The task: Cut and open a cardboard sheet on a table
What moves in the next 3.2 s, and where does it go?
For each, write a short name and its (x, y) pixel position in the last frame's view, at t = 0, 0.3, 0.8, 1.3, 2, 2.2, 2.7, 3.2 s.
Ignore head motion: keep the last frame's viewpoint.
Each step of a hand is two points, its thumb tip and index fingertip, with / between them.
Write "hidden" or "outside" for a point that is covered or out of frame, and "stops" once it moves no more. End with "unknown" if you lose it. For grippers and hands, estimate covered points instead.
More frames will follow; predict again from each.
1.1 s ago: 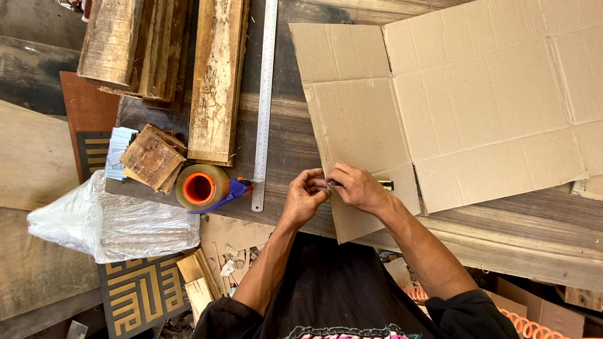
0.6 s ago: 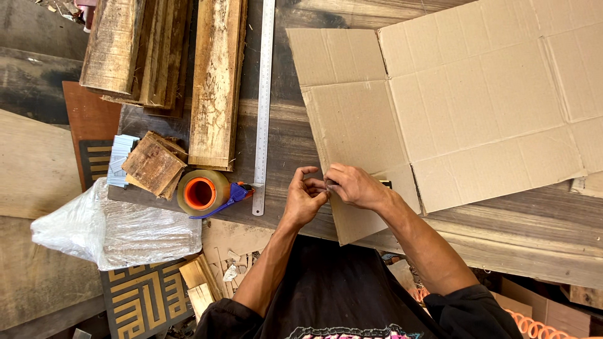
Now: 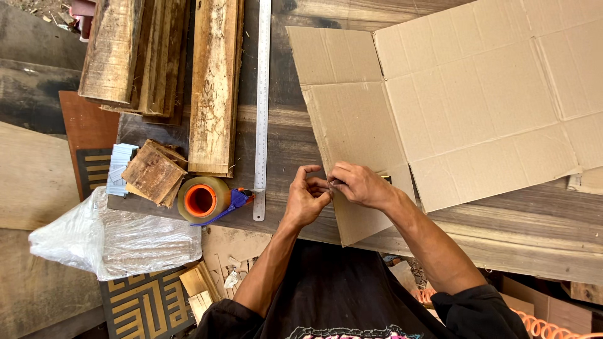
flattened cardboard box: (454, 110) (455, 109) (452, 106) (452, 103) stops
yellow utility knife: (383, 180) (376, 169) (378, 176) (370, 173) (372, 172) (363, 173) (310, 232) (363, 254)
left hand: (331, 194)/(320, 167) (328, 189)/(318, 163) (318, 170)/(319, 164) (323, 166)/(325, 168) (320, 165)/(322, 167) (318, 164)/(320, 166) (313, 172)/(306, 164) (314, 174)/(308, 174)
right hand: (330, 185)/(333, 183) (332, 185)/(332, 177) (332, 182)/(333, 178) (331, 184)/(334, 181) (332, 181)/(331, 180) (339, 173)/(339, 172) (304, 231)/(295, 229) (356, 213)/(355, 218)

